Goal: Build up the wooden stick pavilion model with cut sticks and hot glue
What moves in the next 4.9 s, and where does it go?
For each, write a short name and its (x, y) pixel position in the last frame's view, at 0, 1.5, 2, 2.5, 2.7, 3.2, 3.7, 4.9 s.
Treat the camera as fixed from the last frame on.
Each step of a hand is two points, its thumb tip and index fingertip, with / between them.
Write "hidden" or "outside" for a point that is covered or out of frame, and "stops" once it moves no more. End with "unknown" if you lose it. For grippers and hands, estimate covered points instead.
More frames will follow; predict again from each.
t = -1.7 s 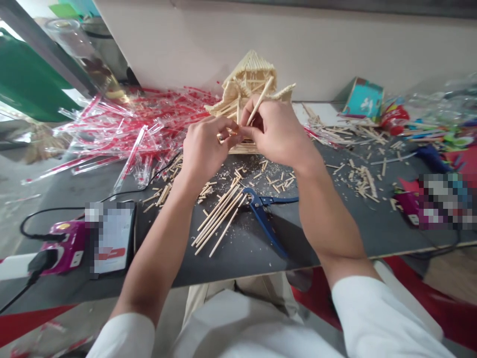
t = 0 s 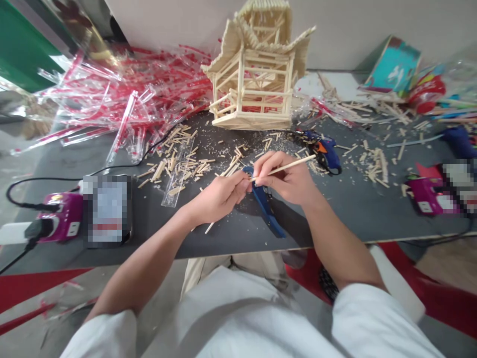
blue cutting pliers: (266, 207) (261, 190) (255, 186) (258, 186) (257, 186) (256, 186) (252, 181) (256, 191)
long wooden stick: (285, 167) (270, 161) (268, 160) (272, 159) (273, 159) (272, 160) (264, 157) hidden
left hand: (248, 183)/(246, 193) (238, 177)/(234, 184) (239, 177)/(236, 183) (238, 177)/(236, 185) (240, 178)/(236, 185) (241, 178)/(236, 186) (239, 177)/(236, 183) (241, 181)/(236, 185)
right hand: (259, 184)/(264, 176) (275, 204)/(262, 192) (271, 205)/(260, 189) (274, 208)/(263, 192) (272, 208)/(261, 191) (270, 208)/(259, 192) (261, 199)/(257, 211) (264, 198)/(268, 224)

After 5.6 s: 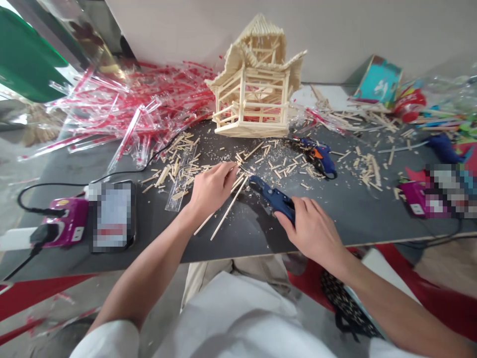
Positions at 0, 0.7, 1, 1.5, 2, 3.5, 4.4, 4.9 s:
blue cutting pliers: (274, 199) (268, 213) stops
long wooden stick: (253, 152) (253, 152) (250, 157) (241, 164) (238, 163) (241, 168) (242, 169) (251, 163)
right hand: (277, 213)/(290, 206) (260, 157)/(254, 152) (255, 155)/(251, 157) (245, 166)/(239, 166) (242, 167)/(234, 160) (241, 170)/(239, 172) (240, 171)/(238, 168) (266, 238)/(281, 197)

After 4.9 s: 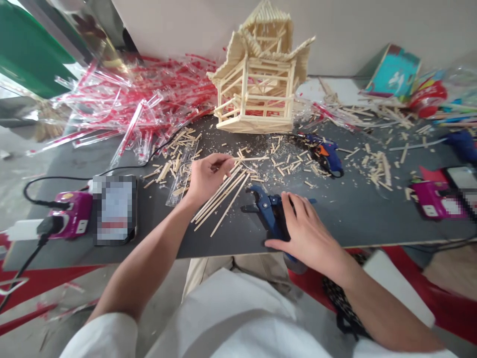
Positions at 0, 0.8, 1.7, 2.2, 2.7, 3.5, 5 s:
blue cutting pliers: (269, 213) (251, 187) (249, 178) (249, 178) (248, 177) (251, 176) (260, 195)
long wooden stick: (252, 159) (247, 148) (254, 158) (255, 161) (254, 158) hidden hidden
left hand: (232, 162)/(233, 164) (227, 156)/(227, 157) (236, 164)/(236, 164) (235, 164)/(237, 165) (236, 165)/(237, 165) (235, 162)/(236, 163) (260, 174)/(252, 175)
right hand: (267, 236)/(284, 195) (261, 191)/(255, 211) (250, 187)/(251, 204) (250, 186)/(246, 207) (250, 187)/(251, 207) (253, 191)/(260, 203) (289, 162)/(292, 154)

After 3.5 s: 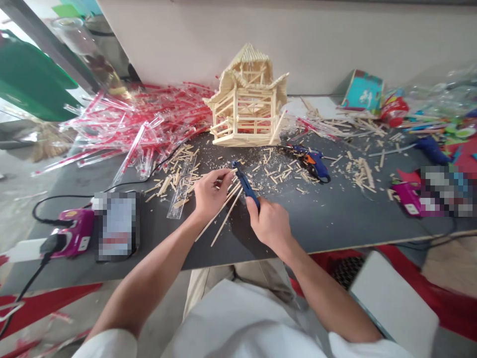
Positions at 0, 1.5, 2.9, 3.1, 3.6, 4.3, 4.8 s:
blue cutting pliers: (247, 186) (256, 203) stops
blue hot glue gun with orange trigger: (312, 162) (312, 162) (365, 115) (390, 61) (298, 82) (283, 95) (280, 97)
left hand: (231, 174)/(232, 175) (254, 184)/(247, 185) (204, 113)/(198, 117) (203, 116)/(202, 117) (210, 127)/(209, 123) (215, 125)/(214, 126) (216, 126)/(212, 120)
right hand: (249, 199)/(256, 211) (280, 171)/(282, 164) (336, 132)/(360, 120) (333, 103)/(370, 80) (293, 104)/(303, 87) (292, 110)/(288, 95) (292, 111)/(283, 93)

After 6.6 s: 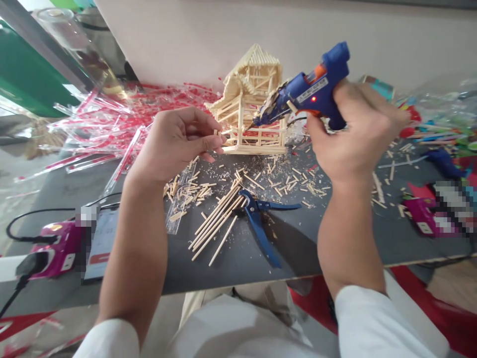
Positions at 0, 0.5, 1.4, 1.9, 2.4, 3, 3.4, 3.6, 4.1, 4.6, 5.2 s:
blue hot glue gun with orange trigger: (309, 93) (306, 93) (312, 93) (355, 110) (322, 175) stops
short wooden stick piece: (216, 134) (217, 134) (217, 134) (218, 134) (232, 146) (238, 146) (244, 135) stops
left hand: (222, 142)/(218, 135) (223, 142)/(219, 134) (222, 141)/(218, 134) (225, 141)/(219, 130) (237, 153)/(229, 140) (243, 160)/(240, 139) (239, 140)/(228, 123) (237, 137)/(223, 121) (233, 139)/(223, 122) stops
right hand: (311, 119)/(316, 86) (316, 113)/(315, 84) (312, 115)/(316, 83) (334, 136)/(346, 136) (304, 134)/(299, 129) (240, 153)/(241, 154) (251, 128)/(249, 135) (248, 130)/(243, 135) (247, 132)/(241, 135) (247, 132)/(244, 135) (246, 130)/(246, 134)

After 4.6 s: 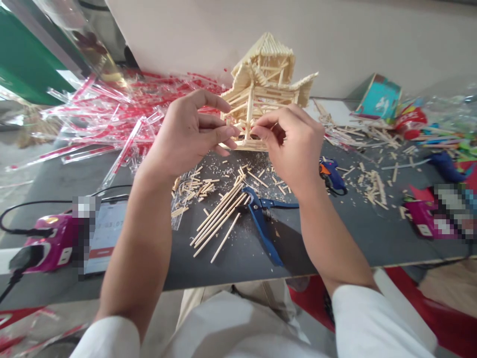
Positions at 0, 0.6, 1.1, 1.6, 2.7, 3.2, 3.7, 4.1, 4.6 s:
blue hot glue gun with orange trigger: (331, 174) (331, 174) (331, 174) (331, 174) (331, 171) (324, 167) outside (398, 86) (363, 99)
left hand: (245, 132)/(232, 112) (243, 133)/(233, 115) (240, 132)/(231, 115) (240, 132)/(232, 116) (236, 130)/(229, 112) (234, 130)/(227, 113) (234, 132)/(230, 117) (239, 134)/(234, 119) (241, 137)/(235, 123)
right hand: (258, 126)/(254, 130) (257, 124)/(256, 128) (252, 129)/(256, 126) (260, 122)/(271, 125) (341, 163)/(337, 162) (322, 174)/(331, 174) (413, 86)/(430, 86) (371, 118)/(397, 99) (366, 121)/(363, 108)

